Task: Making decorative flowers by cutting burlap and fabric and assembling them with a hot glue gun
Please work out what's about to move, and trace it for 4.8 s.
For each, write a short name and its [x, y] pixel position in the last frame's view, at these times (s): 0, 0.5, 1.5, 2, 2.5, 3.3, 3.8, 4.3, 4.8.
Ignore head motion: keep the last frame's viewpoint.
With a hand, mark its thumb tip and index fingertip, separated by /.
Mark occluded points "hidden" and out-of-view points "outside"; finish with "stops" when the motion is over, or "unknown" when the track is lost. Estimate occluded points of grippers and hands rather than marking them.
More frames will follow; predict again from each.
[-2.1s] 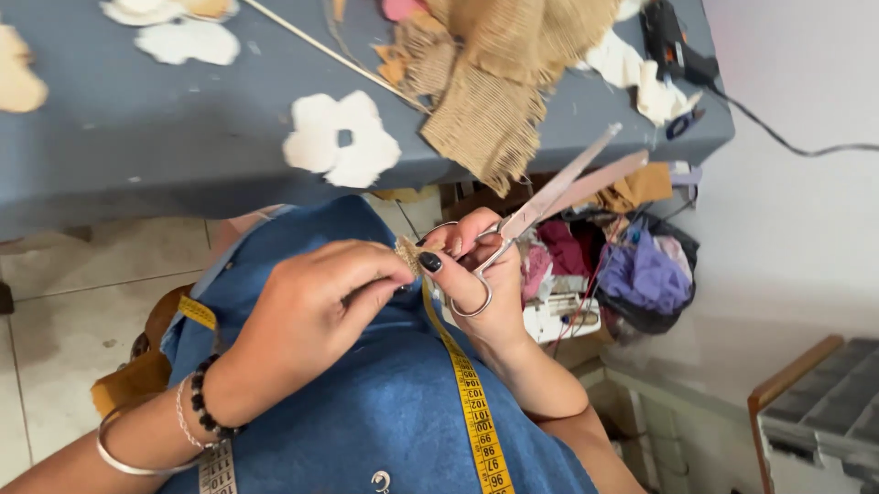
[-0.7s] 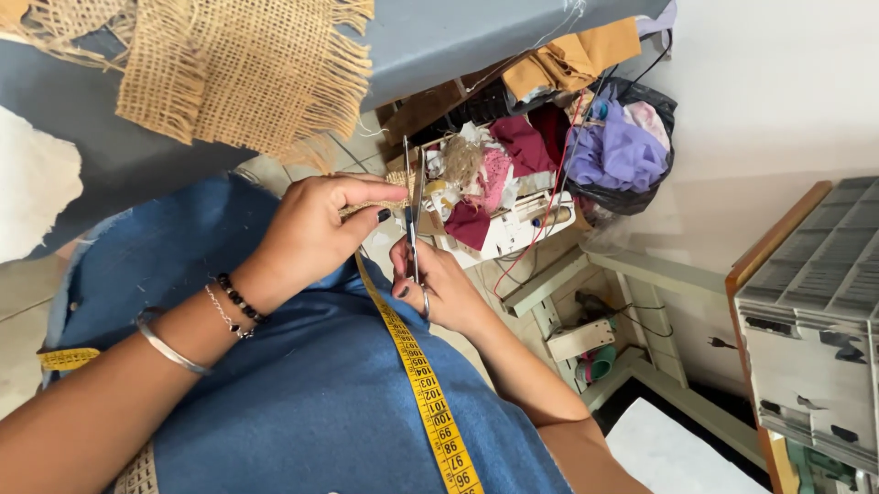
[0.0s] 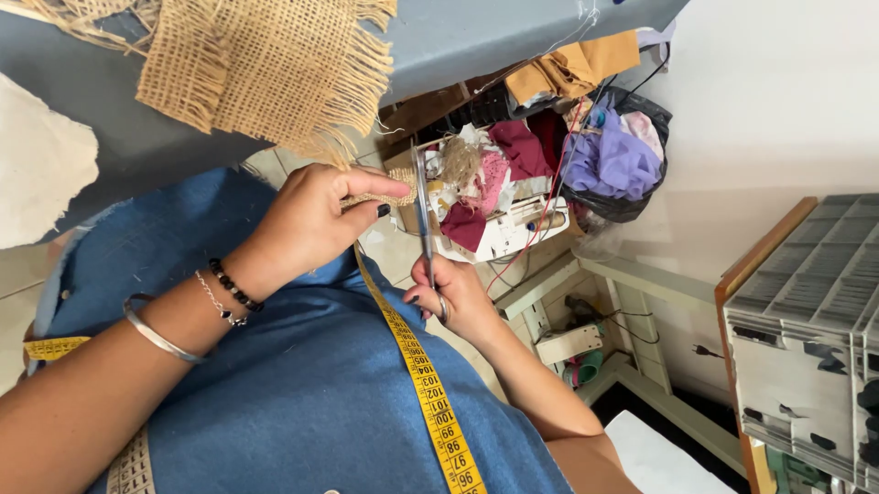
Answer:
metal scissors: [424, 226] [458, 197] [481, 187] [494, 200] [540, 199] outside stops
small burlap strip: [398, 187] [407, 191] [404, 236] [413, 215] [393, 208] [87, 303] [62, 332] [211, 306] [202, 317]
left hand: [381, 208]/[408, 189] [398, 223]/[423, 160] [394, 244]/[402, 242] [383, 227]/[391, 220] [360, 215]/[373, 211] [68, 345]/[92, 319] [75, 391]/[32, 316] [179, 321]/[179, 297] [190, 314]/[181, 257]
right hand: [402, 296]/[422, 293] [383, 220]/[401, 210] [414, 248]/[424, 225] [400, 241]/[422, 215] [451, 217]/[471, 207] [311, 63]/[263, 57] [53, 309]/[70, 292] [222, 292]/[236, 277] [204, 321]/[180, 301]

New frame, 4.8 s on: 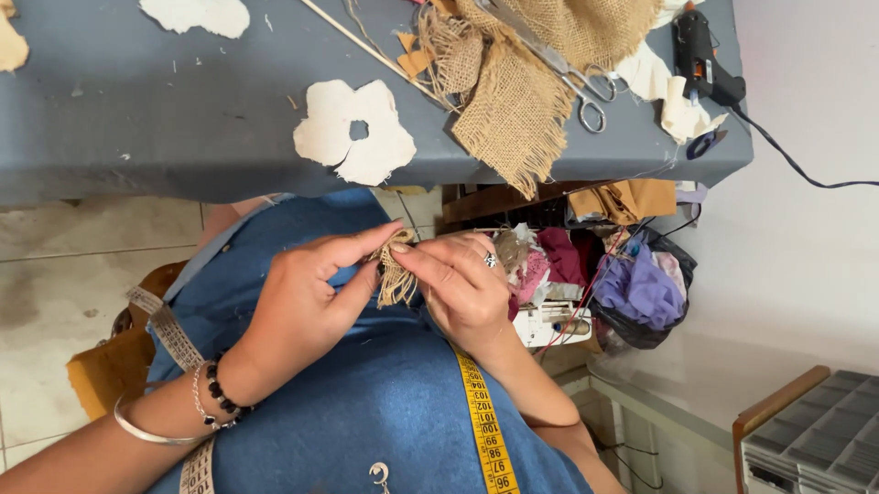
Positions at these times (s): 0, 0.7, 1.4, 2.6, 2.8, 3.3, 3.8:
small burlap strip: [397, 268] [409, 268] [414, 267] [413, 274] [422, 242] [401, 199] [379, 172]
wooden skewer: [371, 52] [371, 52] [371, 52] [371, 52] [371, 52] outside [311, 4]
left hand: [381, 266]/[397, 225] [397, 293]/[410, 241] [394, 278]/[392, 248] [360, 272]/[392, 257] [357, 215]/[381, 226] [353, 184]/[369, 182] [318, 147]/[340, 166]
right hand: [409, 267]/[394, 251] [425, 275]/[428, 257] [425, 261]/[434, 257] [476, 236]/[459, 245] [419, 76]/[393, 55] outside [368, 26]/[351, 9]

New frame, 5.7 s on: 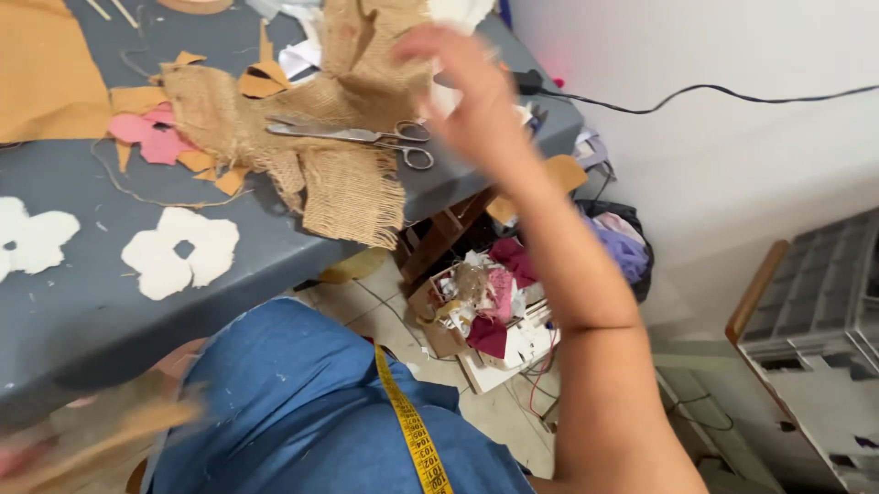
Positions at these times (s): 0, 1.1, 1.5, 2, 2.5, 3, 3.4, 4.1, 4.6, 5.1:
small burlap strip: hidden [523, 70] [551, 80] [543, 83] [544, 85] [532, 81] [497, 126] [497, 144] [493, 139] [496, 134]
wooden skewer: hidden [500, 39] [535, 38] [528, 38] [525, 42] [530, 35] [491, 82] [551, 81] [540, 74] [531, 69]
black hot glue gun: [527, 82] [584, 144] [580, 132] [591, 132] [577, 140] [578, 142] [551, 162] [556, 170] [560, 173] [561, 179]
right hand: [430, 90]/[401, 63] [571, 157]/[577, 143] [576, 144]/[571, 137] [579, 142]/[577, 145] [569, 148]/[565, 152] [573, 150]/[568, 156] [548, 174]/[555, 176] [550, 184]/[557, 183] [556, 186]/[561, 183] [561, 193]/[558, 182]

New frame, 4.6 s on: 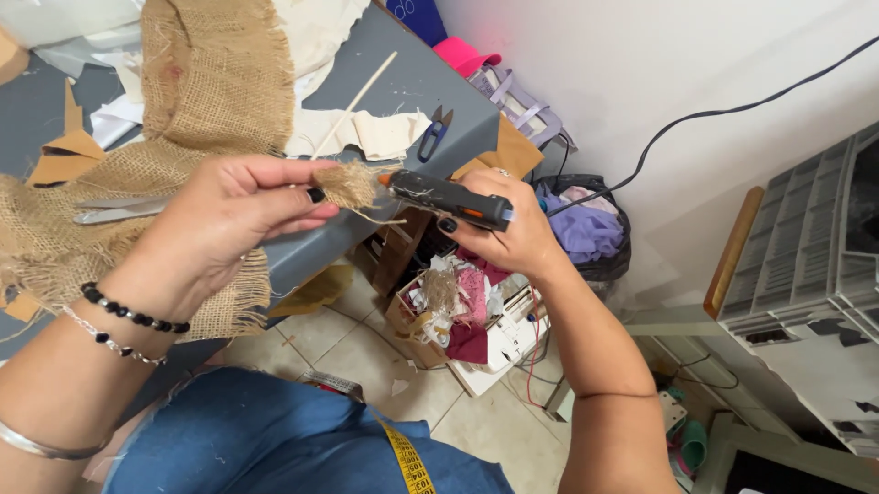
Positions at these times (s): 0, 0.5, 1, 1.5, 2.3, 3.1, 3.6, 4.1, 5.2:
small burlap strip: [349, 184] [351, 177] [304, 223] [253, 429] [11, 490] [66, 488] [102, 478] [153, 439] [156, 460]
wooden skewer: [349, 113] [336, 109] [266, 141] [204, 291] [145, 452] [172, 460] [172, 481] [199, 462] [208, 471]
black hot glue gun: [450, 200] [449, 210] [448, 86] [377, 99] stops
left hand: [320, 206]/[337, 170] [321, 199]/[333, 163] [255, 256]/[281, 212] [170, 475]/[220, 417] outside outside outside [127, 490]/[103, 482] outside/[116, 488]
right hand: [445, 219]/[456, 211] [445, 232]/[449, 213] [449, 123]/[460, 104] [236, 285]/[204, 253] [184, 476]/[170, 469] [218, 465]/[175, 464] [205, 486]/[171, 478] [153, 479]/[172, 457] [165, 489]/[180, 470]

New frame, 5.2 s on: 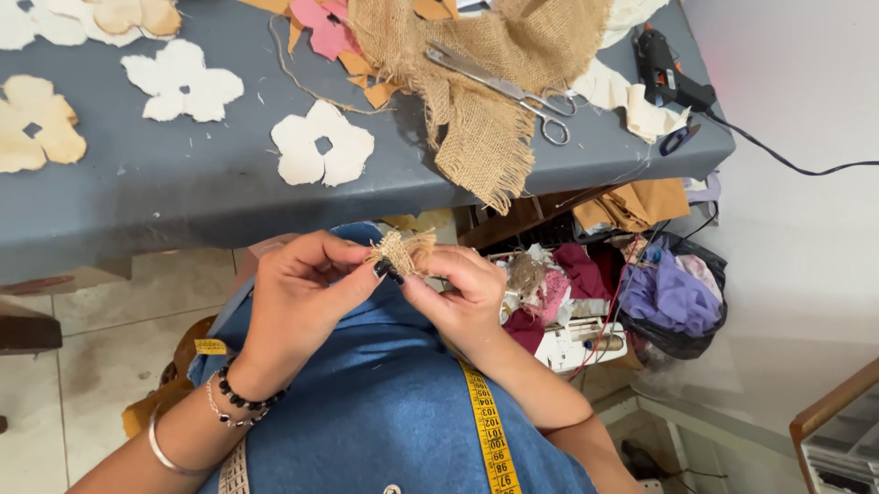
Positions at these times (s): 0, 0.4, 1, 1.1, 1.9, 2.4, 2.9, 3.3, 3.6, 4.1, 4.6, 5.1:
small burlap strip: [400, 251] [400, 263] [388, 265] [388, 265] [391, 274] [414, 258] [403, 287] [400, 292] [399, 305] [397, 288] [378, 269] [392, 276]
wooden skewer: [429, 281] [427, 284] [424, 290] [414, 293] hidden hidden [442, 347] [445, 350] [440, 347] [441, 348] [415, 298] hidden
left hand: [377, 268]/[367, 253] [393, 300]/[390, 265] [383, 276]/[374, 262] [383, 275]/[371, 262] [385, 282]/[384, 261] [302, 279]/[326, 305] [384, 295]/[394, 275] [345, 276]/[346, 250] [386, 292]/[391, 277] [391, 308]/[392, 276] [390, 285]/[375, 279] [390, 301]/[381, 281]
right hand: [394, 275]/[412, 268] [401, 291]/[406, 284] [389, 300]/[400, 269] [387, 298]/[401, 265] [399, 285]/[396, 269] [419, 279]/[418, 268] [408, 297]/[406, 287] [411, 301]/[406, 297] [405, 303]/[409, 295] [414, 300]/[415, 295] [395, 304]/[400, 279] [406, 296]/[407, 281]

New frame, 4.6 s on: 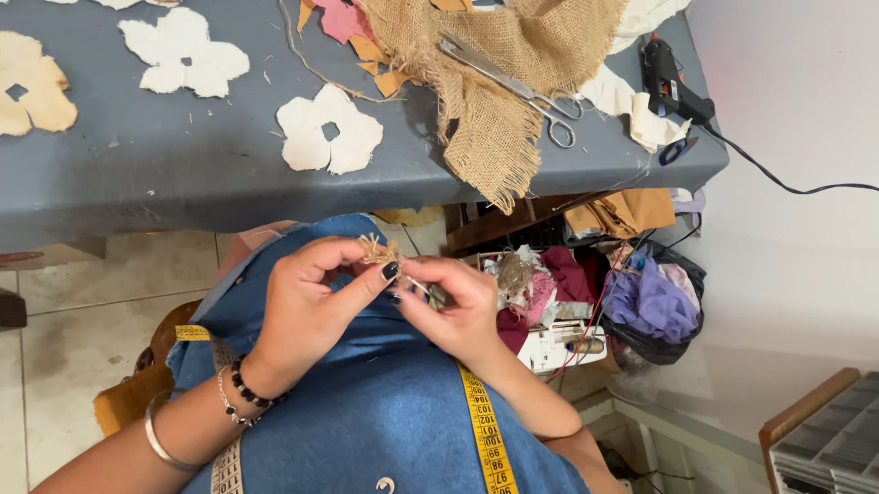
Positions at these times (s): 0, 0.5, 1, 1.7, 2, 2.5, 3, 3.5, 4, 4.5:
small burlap strip: [382, 255] [395, 263] [388, 272] [387, 265] [408, 251] [435, 218] [429, 224] [427, 227] [413, 218] [428, 225]
wooden skewer: [418, 287] hidden hidden hidden hidden [386, 311] [372, 322] [383, 269] [395, 216] hidden
left hand: [394, 272]/[378, 265] [393, 288]/[384, 267] [403, 289]/[400, 264] [384, 278]/[383, 222] [316, 251]/[333, 224] [420, 254]/[425, 241] [407, 258]/[412, 252] [414, 267]/[415, 260] [397, 253]/[393, 238] [397, 250]/[388, 249]
right hand: [396, 292]/[403, 267] [408, 284]/[409, 269] [400, 289]/[400, 279] [403, 281]/[398, 275] [418, 271]/[415, 258] [436, 236]/[425, 229] [443, 235]/[439, 226] [422, 248]/[435, 236] [445, 255]/[450, 257] [417, 247]/[430, 237]

